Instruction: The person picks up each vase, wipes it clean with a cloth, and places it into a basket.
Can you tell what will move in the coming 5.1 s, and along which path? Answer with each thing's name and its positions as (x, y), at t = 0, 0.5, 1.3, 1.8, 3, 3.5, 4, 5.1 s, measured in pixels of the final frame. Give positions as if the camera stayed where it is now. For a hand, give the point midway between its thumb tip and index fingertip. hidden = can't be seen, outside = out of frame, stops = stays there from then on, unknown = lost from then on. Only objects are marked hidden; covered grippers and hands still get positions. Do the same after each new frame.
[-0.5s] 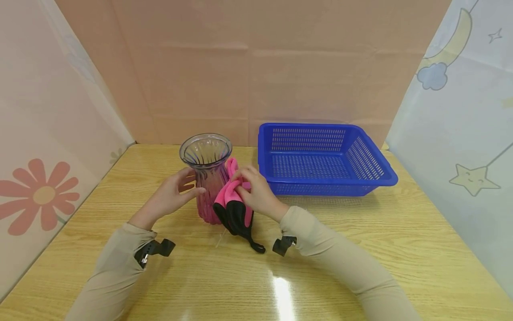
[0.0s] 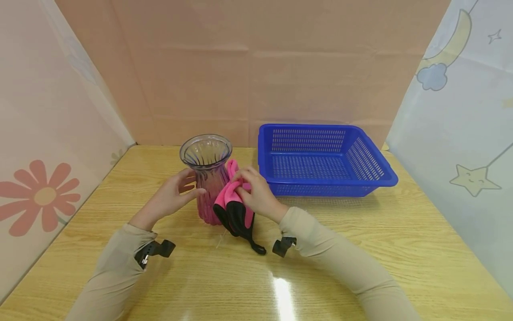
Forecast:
pink and black cloth: (233, 202) (231, 197) (229, 185) (232, 178) (230, 192) (232, 199) stops
right hand: (237, 186) (235, 181) (235, 165) (238, 159) (233, 174) (236, 183) (238, 187) (237, 187)

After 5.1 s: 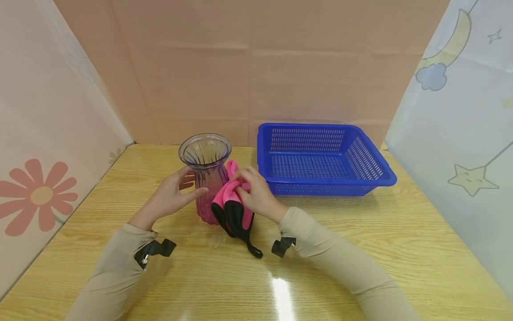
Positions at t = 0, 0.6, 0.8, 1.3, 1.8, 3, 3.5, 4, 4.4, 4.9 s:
pink and black cloth: (232, 202) (228, 190) (228, 187) (230, 177) (229, 179) (230, 195) stops
right hand: (236, 186) (232, 173) (234, 168) (238, 158) (236, 161) (233, 178) (235, 184) (236, 186) (237, 186) (235, 182)

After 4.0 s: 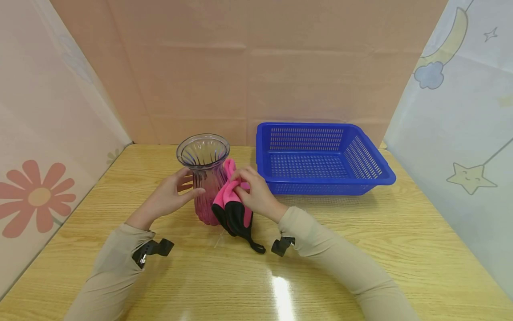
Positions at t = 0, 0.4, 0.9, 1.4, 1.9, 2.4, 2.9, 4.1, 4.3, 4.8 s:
pink and black cloth: (232, 202) (232, 202) (230, 199) (229, 195) (228, 190) (230, 180) (228, 182) (230, 197) (230, 199) (232, 202)
right hand: (235, 186) (236, 186) (234, 182) (233, 178) (233, 171) (236, 160) (235, 163) (233, 181) (233, 183) (235, 187)

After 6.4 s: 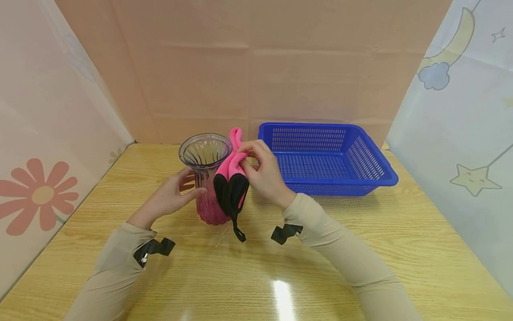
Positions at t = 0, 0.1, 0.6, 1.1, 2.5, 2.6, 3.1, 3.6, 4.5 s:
pink and black cloth: (232, 177) (232, 175) (233, 173) (233, 176) (229, 189) (230, 191) (230, 196) (232, 200) (233, 202)
right hand: (240, 157) (240, 156) (241, 154) (240, 157) (231, 171) (231, 172) (232, 178) (235, 184) (237, 186)

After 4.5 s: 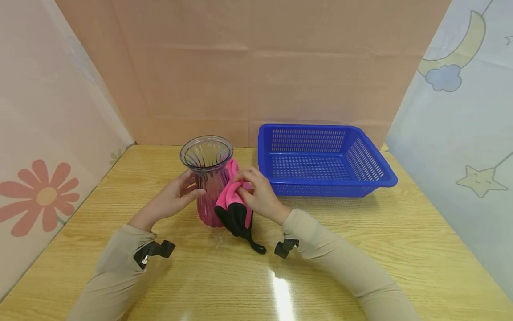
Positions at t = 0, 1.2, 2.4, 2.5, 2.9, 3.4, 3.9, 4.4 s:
pink and black cloth: (234, 203) (231, 197) (232, 181) (232, 182) (230, 186) (229, 192) (231, 198) (232, 202)
right hand: (238, 187) (234, 178) (239, 161) (238, 161) (235, 166) (231, 174) (233, 181) (235, 186)

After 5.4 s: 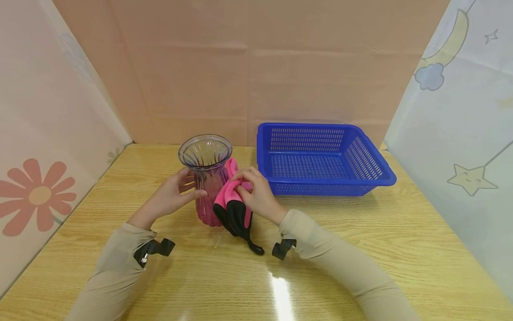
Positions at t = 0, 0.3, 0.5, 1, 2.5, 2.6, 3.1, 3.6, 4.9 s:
pink and black cloth: (232, 202) (232, 199) (231, 197) (229, 191) (230, 184) (229, 185) (229, 191) (230, 196) (234, 202)
right hand: (236, 186) (235, 182) (234, 180) (233, 172) (235, 165) (234, 166) (231, 172) (232, 179) (236, 186)

